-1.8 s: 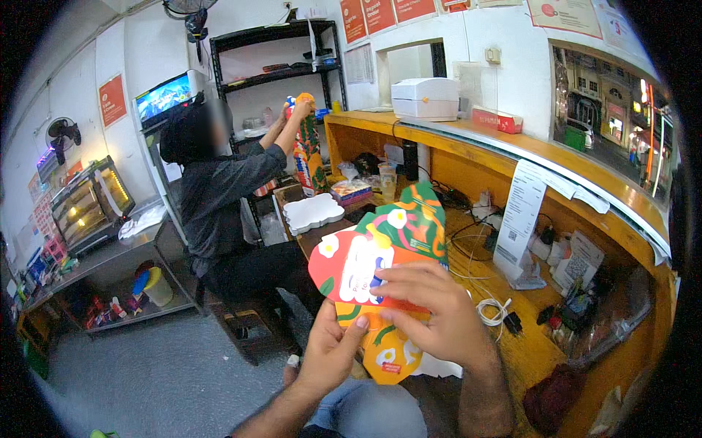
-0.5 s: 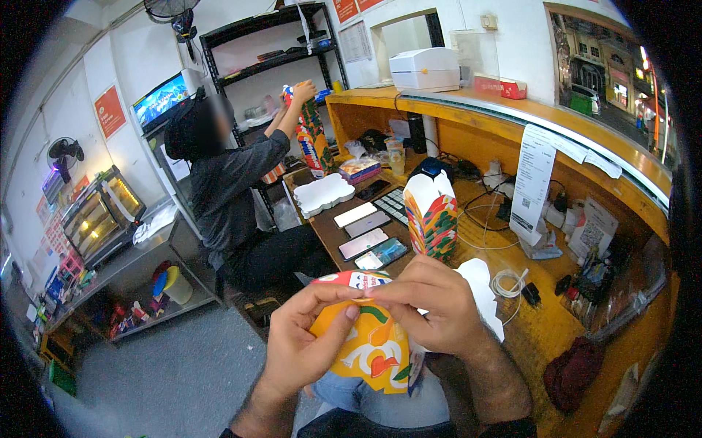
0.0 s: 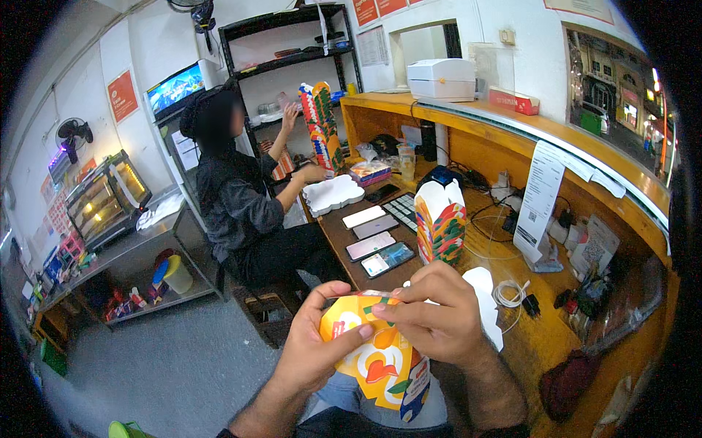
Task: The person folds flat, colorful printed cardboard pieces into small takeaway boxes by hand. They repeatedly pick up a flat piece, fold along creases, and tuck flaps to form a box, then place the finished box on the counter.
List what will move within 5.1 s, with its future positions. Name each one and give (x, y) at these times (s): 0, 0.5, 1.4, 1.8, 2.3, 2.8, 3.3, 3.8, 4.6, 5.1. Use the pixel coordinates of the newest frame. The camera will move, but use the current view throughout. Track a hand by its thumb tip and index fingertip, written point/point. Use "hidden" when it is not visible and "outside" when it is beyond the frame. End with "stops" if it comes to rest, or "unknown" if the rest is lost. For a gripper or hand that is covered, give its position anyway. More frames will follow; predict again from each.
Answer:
colorful printed cardboard takeaway box: (375, 348) (363, 357) (351, 354) (333, 324) (339, 328) (344, 321) (352, 308) (362, 304) (357, 271) (360, 279)
left hand: (370, 329)/(346, 288) (360, 335)/(338, 283) (354, 327)/(336, 275) (350, 301)/(320, 244) (353, 314)/(299, 252) (353, 305)/(314, 250) (325, 287)/(315, 253) (350, 332)/(359, 289) (361, 344)/(351, 279) (349, 326)/(340, 296)
right hand: (395, 323)/(379, 307) (388, 332)/(374, 320) (384, 342)/(374, 319) (382, 323)/(365, 308) (368, 312)/(360, 291) (369, 301)/(366, 289) (371, 309)/(393, 230) (367, 304)/(366, 255) (359, 324)/(351, 301) (364, 321)/(355, 289)

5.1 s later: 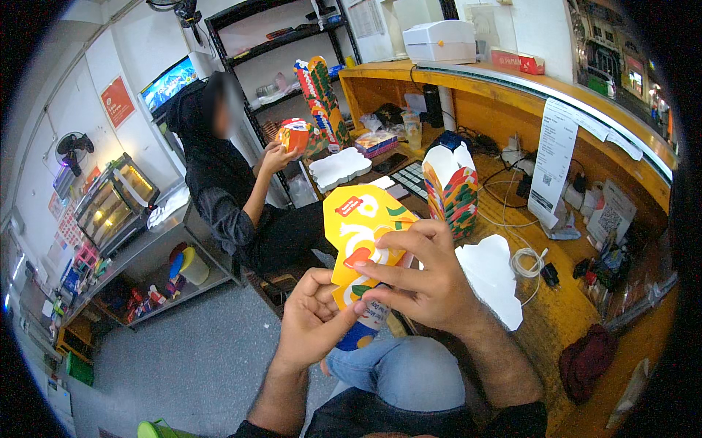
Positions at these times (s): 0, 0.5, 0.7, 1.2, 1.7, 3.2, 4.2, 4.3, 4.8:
colorful printed cardboard takeaway box: (366, 254) (345, 285) (332, 263) (329, 265) (327, 265) (327, 239) (339, 249) (359, 251) (367, 278)
left hand: (358, 305)/(348, 273) (346, 299)/(341, 287) (337, 305)/(338, 290) (266, 324)/(279, 258) (353, 303)/(342, 273) (364, 305)/(341, 266) (376, 312)/(370, 290) (380, 319)/(380, 300) (352, 325)/(347, 269)
right hand: (374, 299)/(361, 266) (377, 307)/(360, 284) (368, 309)/(359, 289) (372, 292)/(374, 280) (376, 310)/(383, 302) (366, 287)/(380, 282) (392, 306)/(410, 217) (393, 321)/(411, 199) (367, 308)/(381, 217)

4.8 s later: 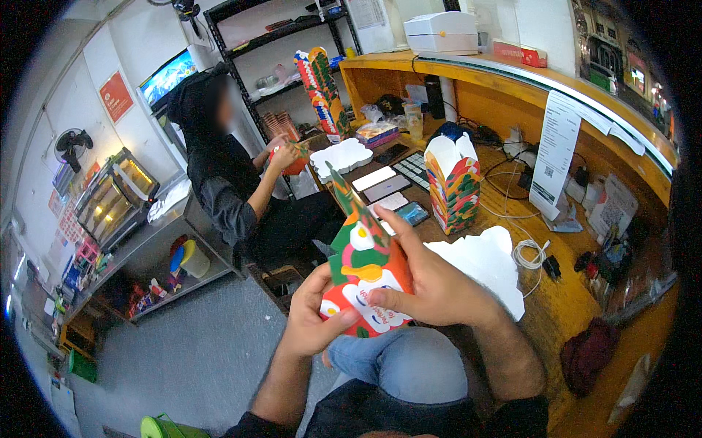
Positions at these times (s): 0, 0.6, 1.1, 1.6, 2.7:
colorful printed cardboard takeaway box: (367, 268) (350, 280) (330, 251) (315, 266) (343, 279)
left hand: (354, 316)/(348, 260) (355, 300)/(360, 282) (340, 298)/(335, 282) (333, 301)/(341, 291) (333, 346)/(307, 271)
right hand: (368, 298)/(382, 206) (372, 290)/(363, 249) (380, 303)/(366, 287) (368, 301)/(358, 284) (361, 294)/(367, 220)

